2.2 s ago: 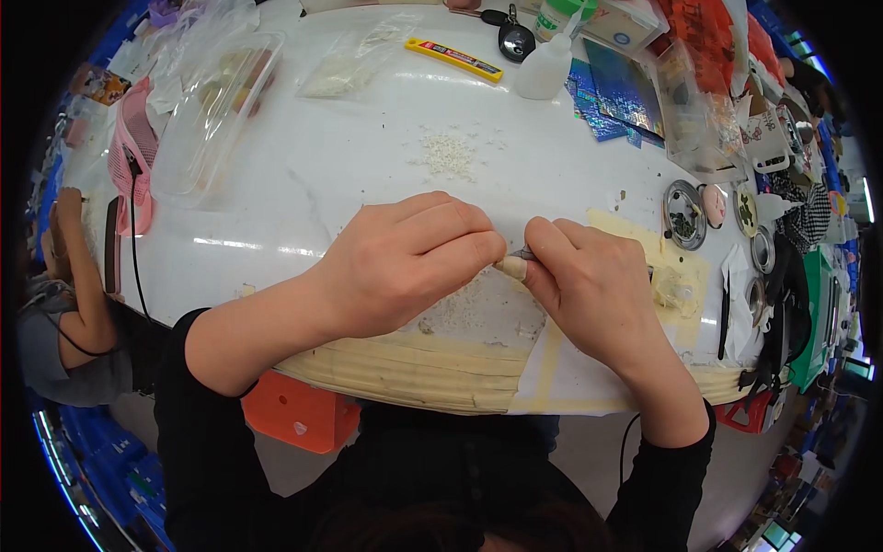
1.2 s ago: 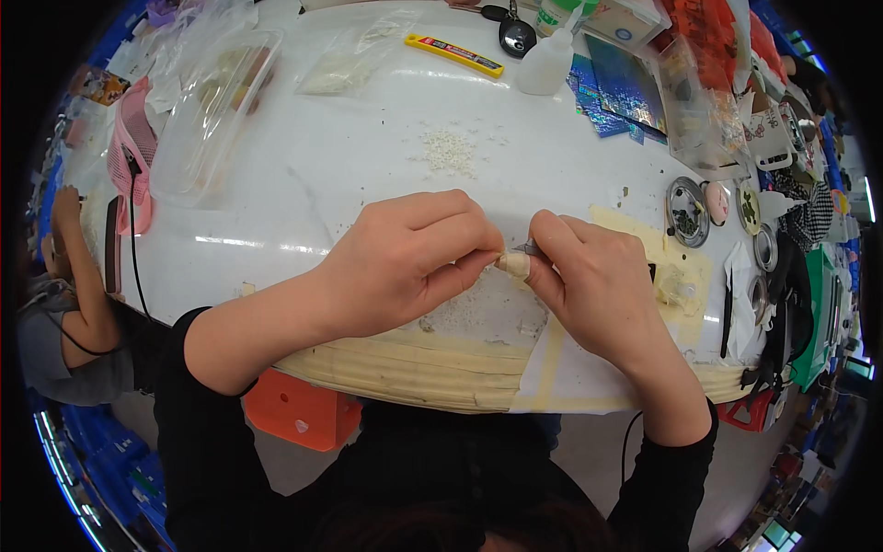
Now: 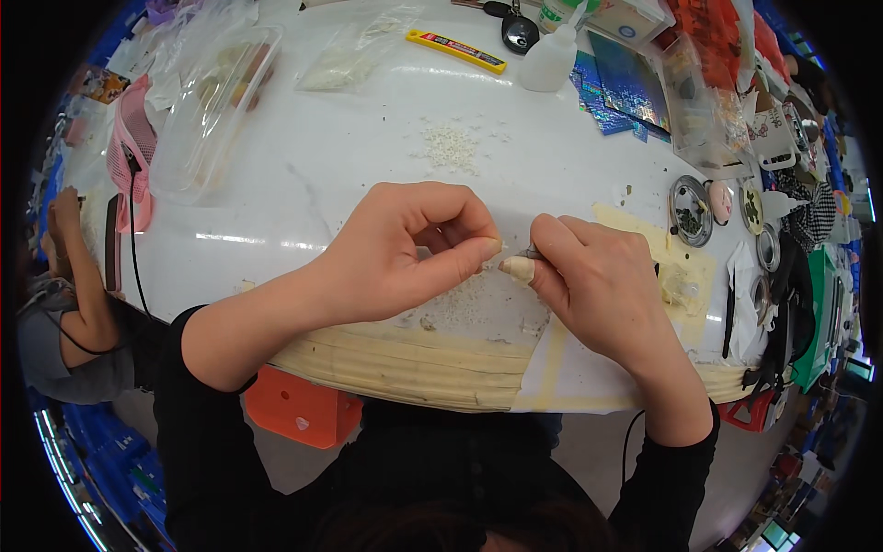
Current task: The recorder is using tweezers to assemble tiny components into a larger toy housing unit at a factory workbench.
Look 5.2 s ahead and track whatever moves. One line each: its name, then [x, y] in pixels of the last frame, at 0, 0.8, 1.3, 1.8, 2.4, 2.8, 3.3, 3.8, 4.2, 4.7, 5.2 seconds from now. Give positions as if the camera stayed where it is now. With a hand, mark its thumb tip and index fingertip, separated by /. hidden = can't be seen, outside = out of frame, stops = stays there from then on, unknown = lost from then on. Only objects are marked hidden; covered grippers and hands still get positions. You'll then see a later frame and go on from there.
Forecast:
small metal blade tool: [528, 253] [508, 272] [537, 267] [527, 271] [517, 278] [541, 253] [580, 258] [588, 269] [584, 268] [553, 225] [530, 245]
tiny white plastic part: hidden hidden hidden hidden hidden hidden hidden [506, 227] [506, 231] [502, 229] [510, 244]
left hand: [484, 253]/[482, 255] [452, 166]/[452, 160] [470, 198]/[478, 192] [478, 206]/[490, 201] [464, 173]/[481, 175] [473, 186]/[489, 185] [491, 233]/[501, 241] [494, 232]/[494, 238] [493, 242]/[495, 239] [483, 242]/[488, 233] [478, 251]/[496, 241]
right hand: [522, 264]/[550, 257] [521, 273]/[506, 261] [528, 266]/[514, 250] [522, 261]/[508, 243] [519, 273]/[510, 261] [531, 258]/[522, 240] [549, 254]/[522, 232] [543, 249]/[523, 228] [538, 249]/[524, 230] [513, 263]/[532, 224] [516, 257]/[542, 248]

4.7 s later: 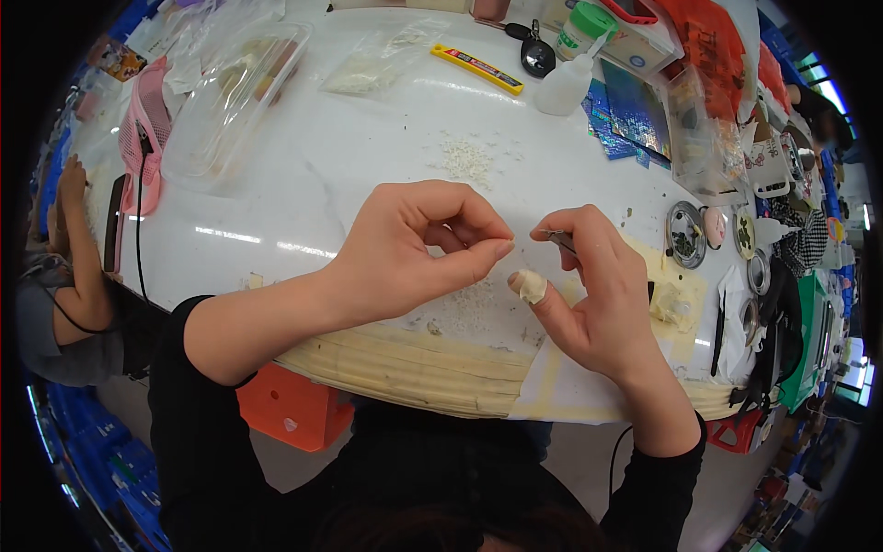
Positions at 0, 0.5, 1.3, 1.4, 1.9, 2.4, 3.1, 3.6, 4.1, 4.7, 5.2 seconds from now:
small metal blade tool: [561, 240] [537, 259] [536, 259] [536, 260] [532, 267] [560, 260] [584, 279] [581, 278] [578, 278] [562, 254] [562, 271]
tiny white plastic part: [513, 241] [520, 256] stops
left hand: [495, 252]/[500, 244] [489, 261]/[508, 252] [489, 263]/[505, 253] [488, 262]/[505, 254] [487, 265]/[506, 257] [500, 270]/[499, 266] [504, 264]/[503, 266] [503, 263]/[506, 262] [491, 262]/[509, 251] [493, 256]/[503, 247] [494, 266]/[504, 256]
right hand: [522, 273]/[542, 238] [522, 269]/[548, 262] [519, 268]/[550, 264] [517, 269]/[549, 264] [515, 277]/[545, 270] [540, 270]/[538, 257] [545, 281]/[527, 259] [539, 276]/[532, 255] [534, 273]/[534, 255] [538, 271]/[540, 246] [540, 275]/[535, 256]

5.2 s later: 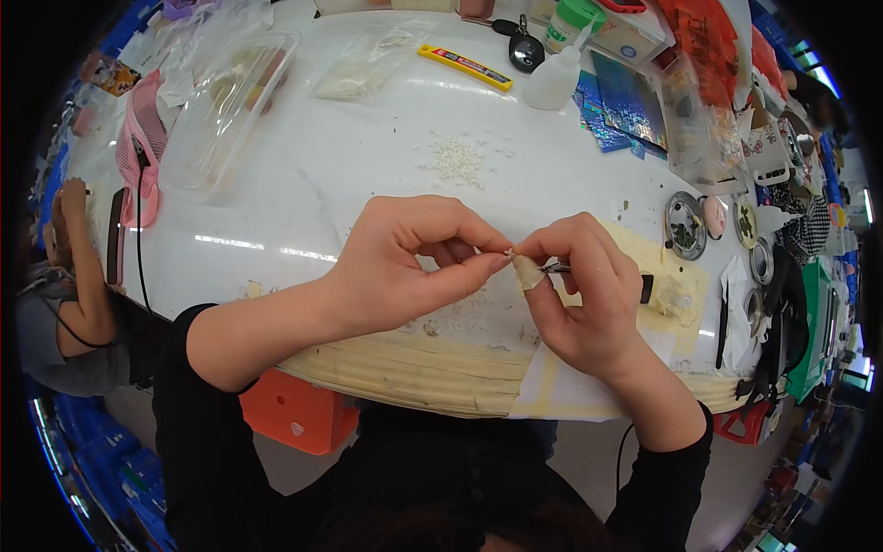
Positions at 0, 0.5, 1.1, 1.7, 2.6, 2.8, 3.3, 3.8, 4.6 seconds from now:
small metal blade tool: [556, 268] [535, 249] [531, 260] [529, 266] [540, 255] [547, 247] [544, 246] [552, 239] [554, 271]
left hand: [487, 266]/[497, 255] [477, 261]/[496, 252] [480, 261]/[503, 252] [479, 265]/[504, 256] [448, 184]/[450, 179] [441, 175]/[447, 166] [473, 261]/[473, 253] [485, 256]/[484, 245] [504, 241]/[495, 261]
right hand: [535, 273]/[528, 254] [511, 272]/[540, 255] [516, 270]/[545, 265] [520, 272]/[541, 266] [519, 261]/[557, 260] [525, 254]/[560, 254] [529, 252]/[556, 251] [527, 244]/[560, 245] [532, 270]/[526, 248]

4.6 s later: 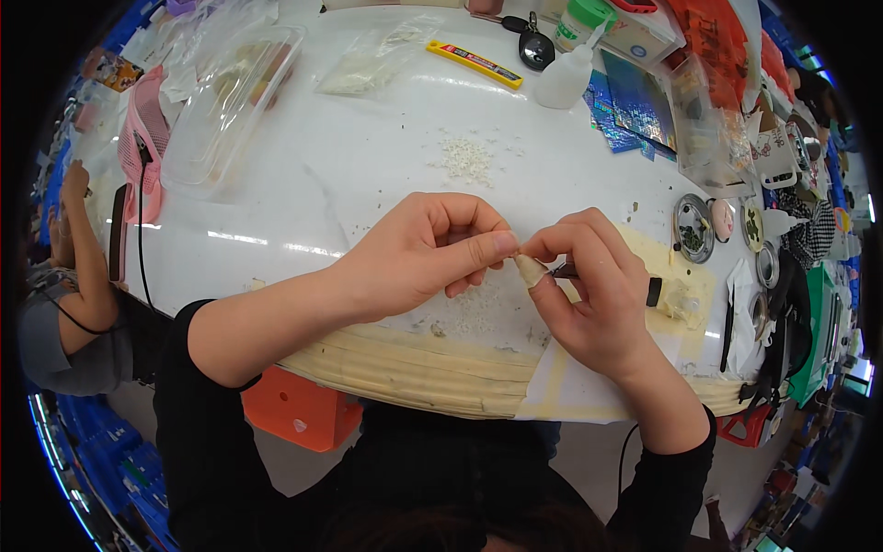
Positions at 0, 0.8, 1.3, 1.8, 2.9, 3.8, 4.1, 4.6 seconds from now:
small metal blade tool: [563, 272] [543, 252] [538, 255] [536, 262] [571, 279] [570, 278] [545, 246] [536, 248]
left hand: [513, 241]/[503, 261] [497, 258]/[511, 246] [497, 260]/[511, 249] [495, 261]/[509, 255] [508, 266]/[505, 267] [496, 249]/[508, 249] [493, 249]/[507, 248] [493, 256]/[513, 248]
right hand: [540, 271]/[535, 249] [523, 262]/[557, 256] [531, 265]/[550, 260] [527, 269]/[549, 265] [553, 277]/[522, 245] [537, 266]/[538, 244] [512, 265]/[545, 256] [518, 261]/[544, 256]

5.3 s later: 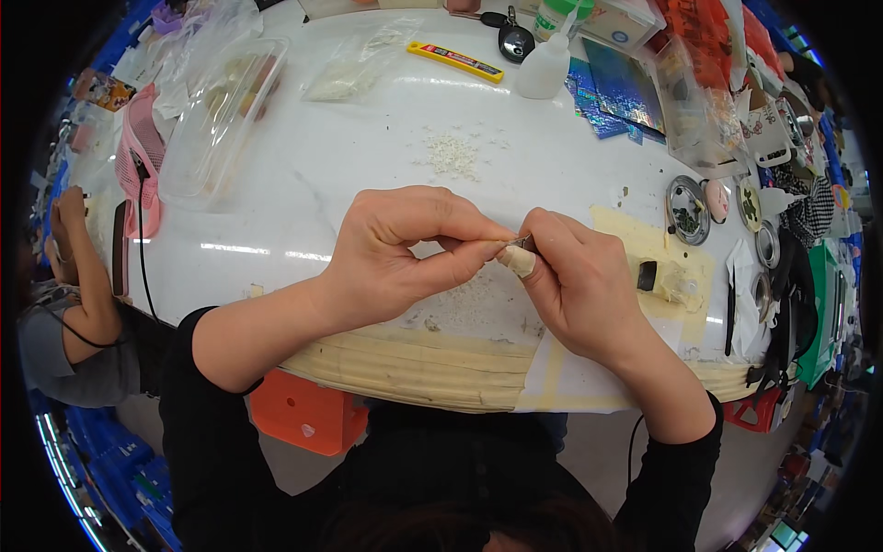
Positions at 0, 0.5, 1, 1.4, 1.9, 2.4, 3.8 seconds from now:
small metal blade tool: [524, 243] [524, 249] [521, 251] [539, 235] [544, 229] [552, 258] [525, 240]
tiny white plastic part: [509, 243] [508, 249] [510, 244] [499, 228] [488, 215] [490, 210] [510, 240]
left hand: [475, 251]/[501, 239] [471, 254]/[498, 247] [478, 254]/[495, 246] [478, 227]/[486, 238] [474, 213]/[481, 224] [476, 212]/[484, 217] [483, 249]/[504, 239]
right hand: [514, 257]/[529, 248] [515, 260]/[530, 252] [508, 264]/[530, 255] [511, 254]/[540, 243] [515, 248]/[529, 230] [542, 262]/[499, 208] [501, 258]/[536, 248]

